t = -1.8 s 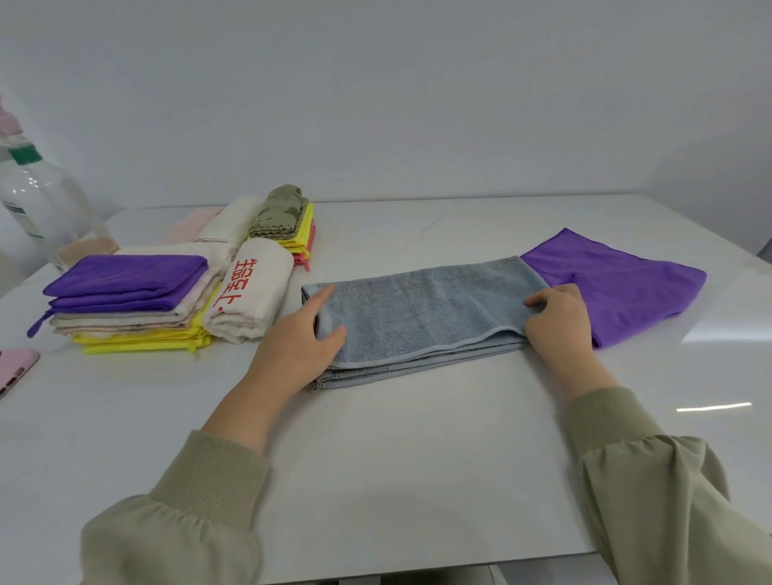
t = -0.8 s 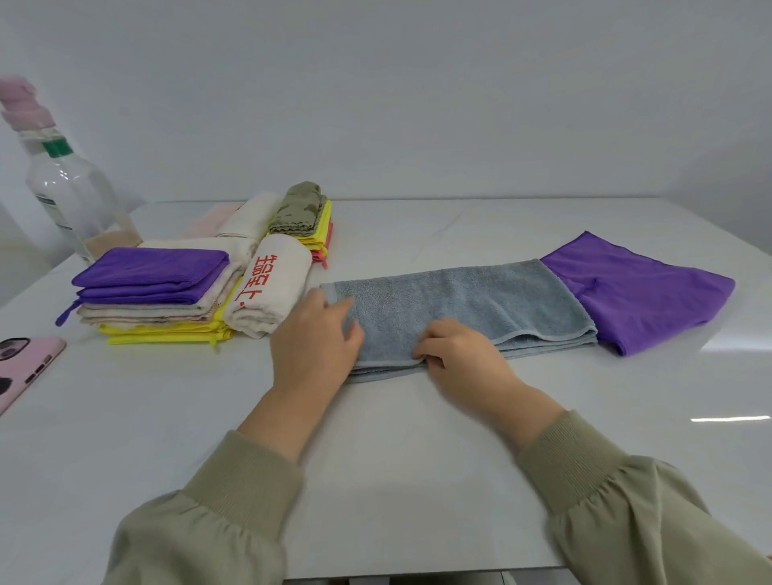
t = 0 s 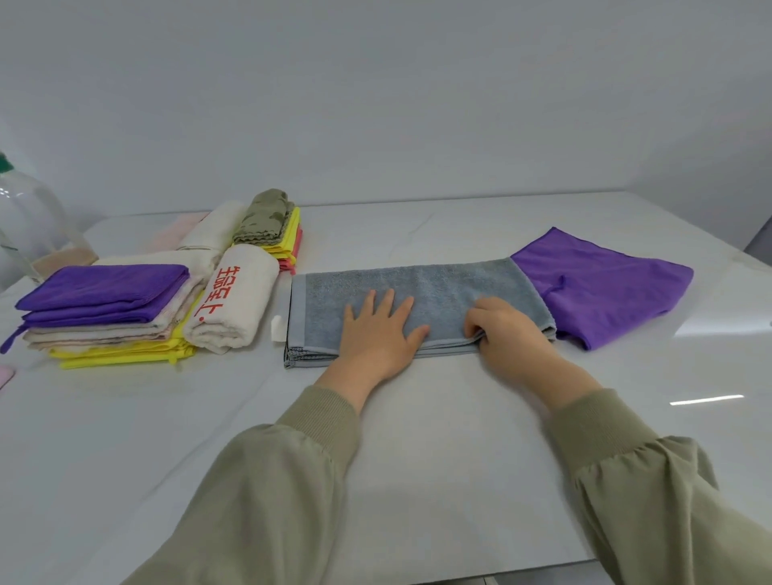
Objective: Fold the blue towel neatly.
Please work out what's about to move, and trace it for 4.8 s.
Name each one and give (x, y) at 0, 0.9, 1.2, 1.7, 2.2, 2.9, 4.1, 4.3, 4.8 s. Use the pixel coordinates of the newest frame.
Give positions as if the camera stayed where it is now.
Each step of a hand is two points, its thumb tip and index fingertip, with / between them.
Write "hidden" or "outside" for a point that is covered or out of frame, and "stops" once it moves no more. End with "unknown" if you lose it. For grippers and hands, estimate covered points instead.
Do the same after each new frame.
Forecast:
blue-gray towel: (417, 309) (420, 309) (430, 310) (403, 292) (424, 287) (384, 275) (386, 296) (405, 292) (420, 283)
purple towel: (601, 285) (601, 285) (601, 285) (601, 290) (620, 285) (636, 293) stops
left hand: (426, 322)/(411, 293) (406, 313)/(420, 293) (445, 337)/(455, 313) (394, 290)/(399, 278) (469, 327)/(464, 294) (373, 290)/(369, 274) (397, 332)/(397, 300) (374, 321)/(383, 288) (374, 343)/(373, 300)
right hand: (496, 339)/(472, 337) (507, 312)/(499, 323) (533, 285)/(537, 288) (530, 296)/(532, 297) (546, 291)/(555, 276) (441, 325)/(445, 297) (463, 319)/(434, 280) (447, 310)/(431, 290) (385, 334)/(381, 303)

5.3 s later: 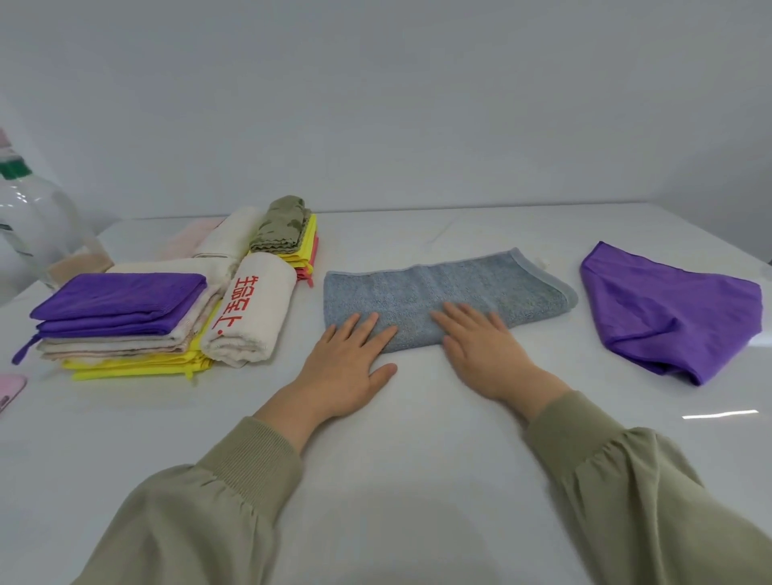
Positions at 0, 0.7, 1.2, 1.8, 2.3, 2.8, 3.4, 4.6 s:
blue-gray towel: (444, 299) (447, 320) (419, 383) (434, 403) (430, 387) (431, 379) (438, 402) (426, 390)
left hand: (398, 362)/(395, 319) (363, 326)/(357, 320) (376, 338)/(373, 318) (346, 295)/(333, 280) (355, 291)/(341, 266) (353, 283)/(353, 285) (365, 299)/(357, 295) (350, 320)/(353, 308)
right hand: (445, 333)/(434, 307) (481, 339)/(474, 344) (411, 355)/(419, 342) (435, 291)/(438, 273) (426, 297)/(447, 289) (448, 282)/(458, 278) (454, 287)/(459, 292) (471, 317)/(458, 302)

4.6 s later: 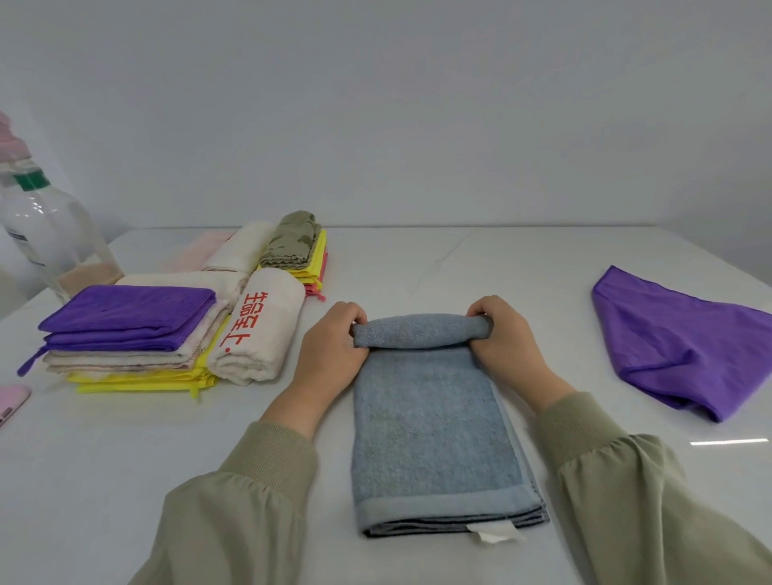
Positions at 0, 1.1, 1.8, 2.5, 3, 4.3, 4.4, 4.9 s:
blue-gray towel: (434, 416) (430, 434) (424, 389) (421, 384) (417, 357) (353, 323) (335, 315) (313, 308)
left hand: (359, 340)/(363, 329) (382, 355)/(369, 341) (366, 351)/(362, 334) (373, 365)/(365, 351) (356, 377)/(360, 353) (355, 373)/(346, 346) (342, 364)/(336, 338) (334, 361)/(322, 327)
right hand: (482, 341)/(469, 325) (459, 349)/(460, 345) (480, 349)/(469, 333) (463, 364)/(466, 350) (475, 373)/(476, 354) (376, 310)/(377, 304) (362, 308)/(357, 299) (346, 304)/(336, 288)

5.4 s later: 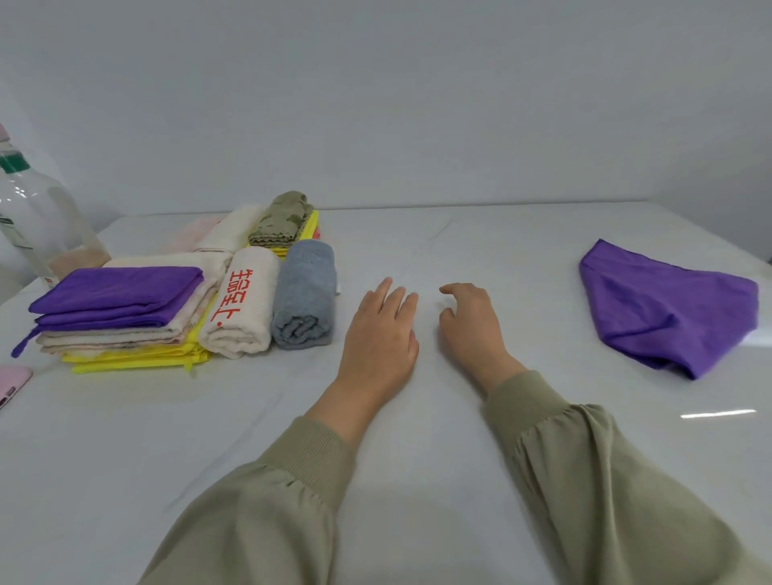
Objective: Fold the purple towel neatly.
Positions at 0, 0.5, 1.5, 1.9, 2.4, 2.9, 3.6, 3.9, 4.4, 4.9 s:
purple towel: (666, 306) (688, 307) (527, 305) (507, 313) (495, 334) (465, 336) (451, 243) (460, 223) (491, 258) (458, 288)
left hand: (403, 327)/(405, 303) (496, 351)/(492, 323) (403, 326)/(409, 321) (408, 324)/(405, 329) (393, 311)/(397, 302) (397, 230)/(399, 251) (317, 70)/(328, 82) (331, 38)/(343, 47) outside (338, 148)/(345, 153)
right hand: (453, 308)/(445, 287) (594, 333)/(600, 318) (498, 339)/(476, 300) (473, 329)/(462, 315) (462, 325)/(455, 326) (429, 269)/(439, 267) (561, 129)/(570, 136) (575, 50)/(590, 66) outside (560, 145)/(551, 149)

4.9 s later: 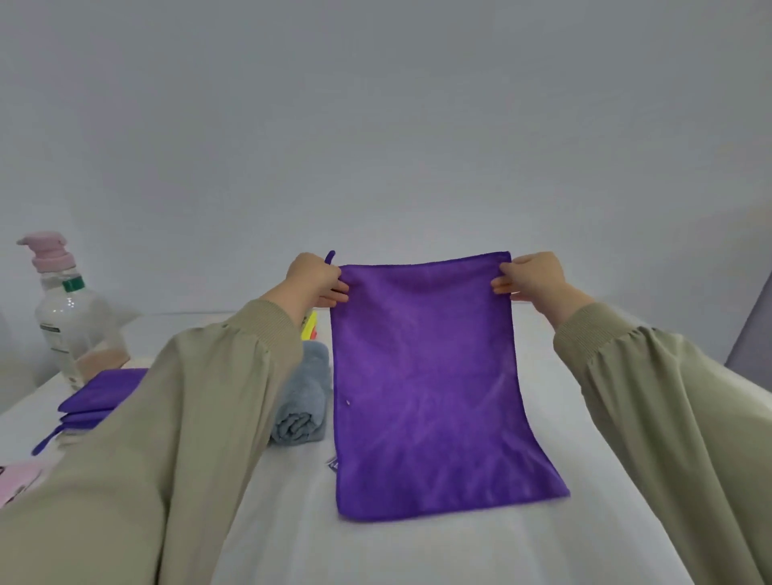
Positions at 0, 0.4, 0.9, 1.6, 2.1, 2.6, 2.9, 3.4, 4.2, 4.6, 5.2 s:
purple towel: (431, 388) (431, 391) (430, 404) (426, 418) (431, 416) (435, 417) (432, 417) (431, 420) (432, 393) stops
left hand: (335, 274)/(340, 279) (362, 318)/(361, 320) (381, 398)/(376, 366) (364, 405)/(366, 403) (386, 411)/(393, 390) (399, 399)/(397, 391) (387, 391)/(386, 381) (383, 436)/(388, 421) (375, 408)/(382, 385) (355, 415)/(367, 391) (359, 402)/(366, 383)
right hand: (506, 272)/(499, 275) (487, 318)/(481, 318) (484, 385)/(483, 370) (497, 407)/(486, 400) (471, 406)/(463, 398) (472, 387)/(469, 391) (476, 389)/(472, 381) (486, 414)/(481, 415) (518, 408)/(503, 400) (461, 407)/(458, 390) (402, 405)/(404, 416)

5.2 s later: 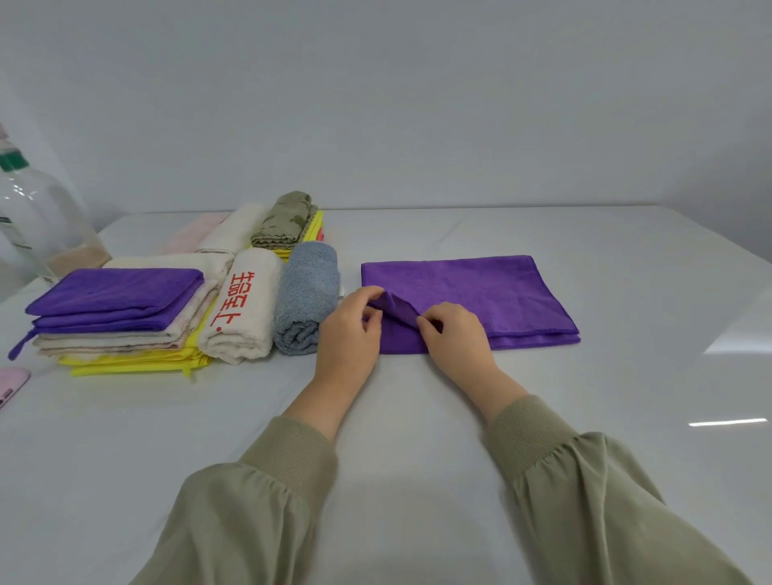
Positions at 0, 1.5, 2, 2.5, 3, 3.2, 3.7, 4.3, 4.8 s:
purple towel: (461, 302) (457, 306) (456, 307) (452, 306) (454, 307) (457, 307) (459, 306) (465, 337) (476, 333)
left hand: (373, 310)/(381, 289) (383, 331)/(387, 337) (384, 343)/(373, 360) (438, 342)/(432, 309) (435, 350)/(433, 332) (438, 346)/(433, 353) (445, 351)/(436, 343) (423, 348)/(408, 328) (377, 374)/(388, 347)
right hand: (423, 315)/(424, 326) (447, 336)/(435, 330) (515, 339)/(497, 335) (563, 341)/(539, 335) (554, 351)/(537, 345) (498, 350)/(495, 351) (517, 325)/(534, 334) (527, 342)/(518, 312) (424, 385)/(429, 369)

